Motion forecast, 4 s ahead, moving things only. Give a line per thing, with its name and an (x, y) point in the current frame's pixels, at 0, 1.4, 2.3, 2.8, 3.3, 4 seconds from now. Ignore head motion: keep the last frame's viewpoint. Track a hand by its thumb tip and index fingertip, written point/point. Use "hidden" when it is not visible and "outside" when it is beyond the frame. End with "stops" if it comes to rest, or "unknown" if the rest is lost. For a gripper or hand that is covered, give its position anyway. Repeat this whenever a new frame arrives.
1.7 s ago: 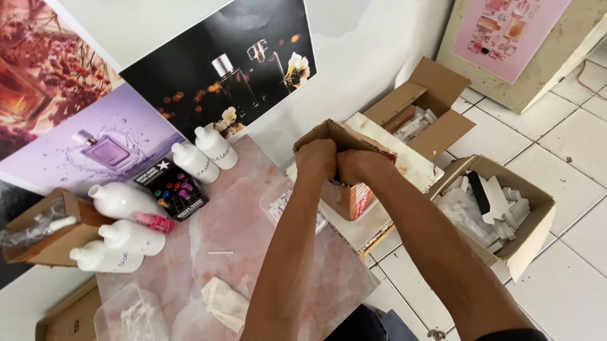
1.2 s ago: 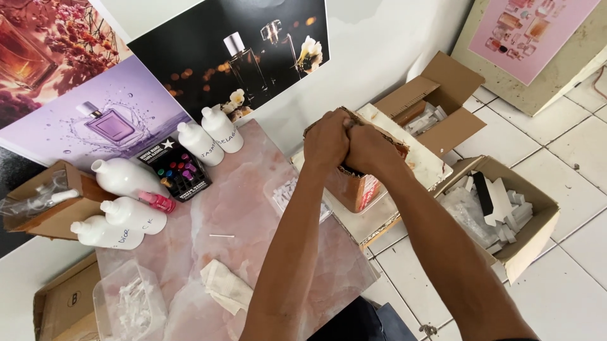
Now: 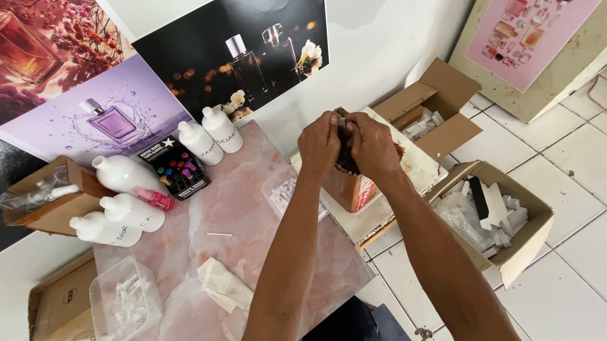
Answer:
small clear glass vial: (342, 121) (238, 177) (190, 257) (186, 250) (190, 247) (184, 250)
left hand: (331, 114)/(339, 121) (245, 177)/(235, 165) (195, 259)/(184, 254) (192, 254)/(181, 249) (195, 251)/(186, 245) (188, 250)/(178, 244)
right hand: (350, 124)/(346, 120) (239, 171)/(227, 169) (204, 253)/(199, 249) (199, 271)/(197, 266) (201, 266)/(205, 266) (209, 262)/(213, 259)

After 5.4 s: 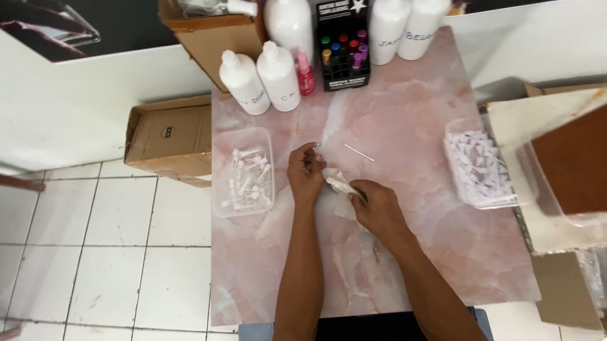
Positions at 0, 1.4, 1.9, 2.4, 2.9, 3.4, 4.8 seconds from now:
small clear glass vial: (314, 152) (327, 152) (331, 153) (330, 157) (325, 155) (322, 153) hidden
off-white wiping cloth: (343, 192) (360, 196) (346, 191) (342, 192) (353, 193) (349, 192) (347, 202)
left hand: (317, 156)/(313, 145) (333, 160)/(330, 146) (333, 158)/(331, 146) (337, 162)/(331, 150) (333, 159)/(326, 148) (329, 156)/(322, 148) (337, 184)/(334, 177)
right hand: (352, 196)/(348, 187) (356, 164)/(355, 162) (335, 173)/(336, 160) (343, 178)/(342, 163) (373, 178)/(379, 174) (360, 189)/(362, 185) (340, 181)/(343, 174)

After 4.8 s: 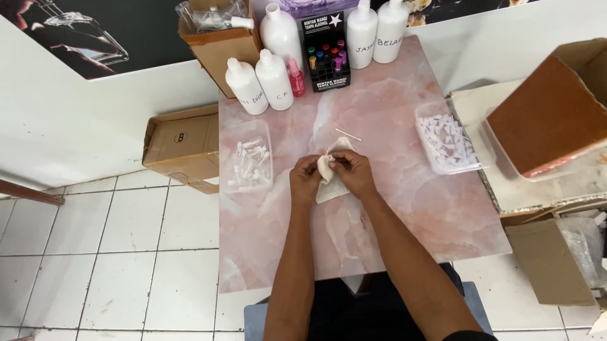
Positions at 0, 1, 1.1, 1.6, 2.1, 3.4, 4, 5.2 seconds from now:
off-white wiping cloth: (332, 172) (336, 188) (336, 189) (334, 189) (336, 186) (335, 180) (327, 156) (330, 153)
left hand: (325, 164)/(322, 157) (324, 178)/(326, 169) (325, 178)/(325, 171) (328, 180)/(325, 170) (324, 173)/(328, 167) (324, 170)/(320, 160) (320, 148)/(314, 135) (319, 145)/(322, 136)
right hand: (327, 161)/(330, 155) (338, 174)/(335, 171) (337, 175)/(335, 172) (331, 177)/(332, 171) (338, 169)/(338, 166) (334, 166)/(333, 161) (325, 143)/(324, 135) (327, 141)/(325, 139)

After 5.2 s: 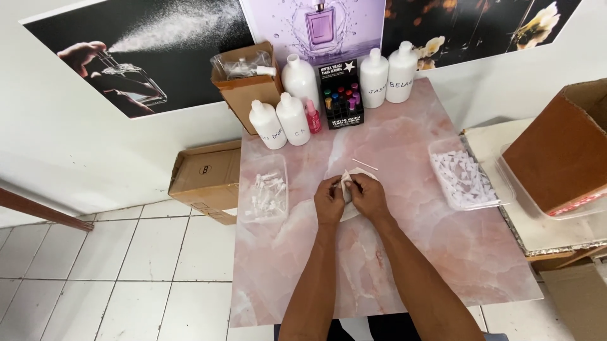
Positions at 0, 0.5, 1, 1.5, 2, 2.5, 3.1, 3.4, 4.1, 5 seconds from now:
right hand: (346, 181)/(344, 179) (348, 182)/(347, 178) (348, 183)/(347, 178) (347, 184)/(347, 179) (348, 184)/(346, 178) (350, 184)/(349, 177) (349, 185)/(346, 181) (350, 185)/(347, 181) (351, 172)/(347, 167) (347, 170)/(347, 167)

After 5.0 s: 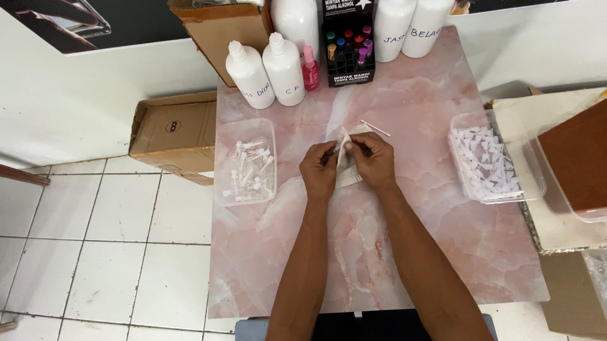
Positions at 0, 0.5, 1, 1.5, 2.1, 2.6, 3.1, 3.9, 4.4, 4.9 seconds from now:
off-white wiping cloth: (346, 157) (346, 158) (345, 160) (348, 153) (354, 149) (351, 148) (345, 183) (339, 161) (342, 165) (346, 159)
left hand: (337, 153)/(335, 142) (335, 154)/(336, 143) (335, 153)/(335, 141) (339, 151)/(335, 142) (342, 152)/(334, 142) (335, 149)/(333, 138) (338, 151)/(336, 142) (327, 147)/(328, 149) (323, 154)/(337, 146) (348, 160)/(344, 152)
right hand: (347, 143)/(348, 139) (347, 140)/(347, 141) (347, 143)/(346, 145) (351, 143)/(350, 141) (339, 153)/(344, 144) (349, 146)/(349, 142) (345, 149)/(343, 147) (365, 136)/(361, 135) (352, 147)/(349, 145) (350, 146)/(352, 146)

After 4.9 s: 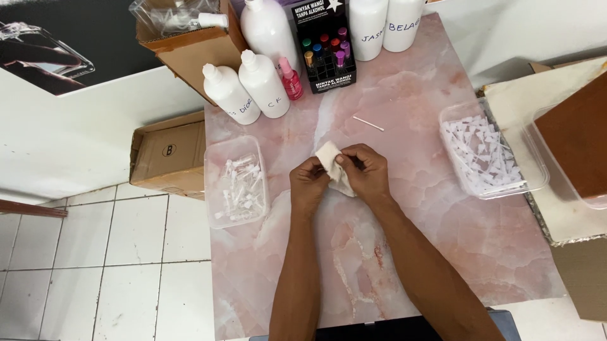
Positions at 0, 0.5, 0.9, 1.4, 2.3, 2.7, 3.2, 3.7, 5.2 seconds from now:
off-white wiping cloth: (335, 169) (330, 169) (322, 167) (335, 168) (329, 174) (335, 171) (338, 177) (336, 161) (327, 175)
left hand: (338, 169)/(332, 162) (331, 165)/(324, 148) (325, 163)/(318, 152) (332, 166)/(333, 161) (325, 163)/(327, 156) (329, 162)/(329, 149) (329, 171)/(329, 164) (331, 169)/(329, 156) (308, 163)/(321, 166)
right hand: (337, 155)/(339, 155) (334, 157)/(330, 155) (331, 164)/(321, 151) (345, 156)/(336, 160) (331, 167)/(327, 152) (335, 161)/(331, 159) (338, 160)/(333, 154) (339, 154)/(345, 147) (328, 170)/(323, 154)

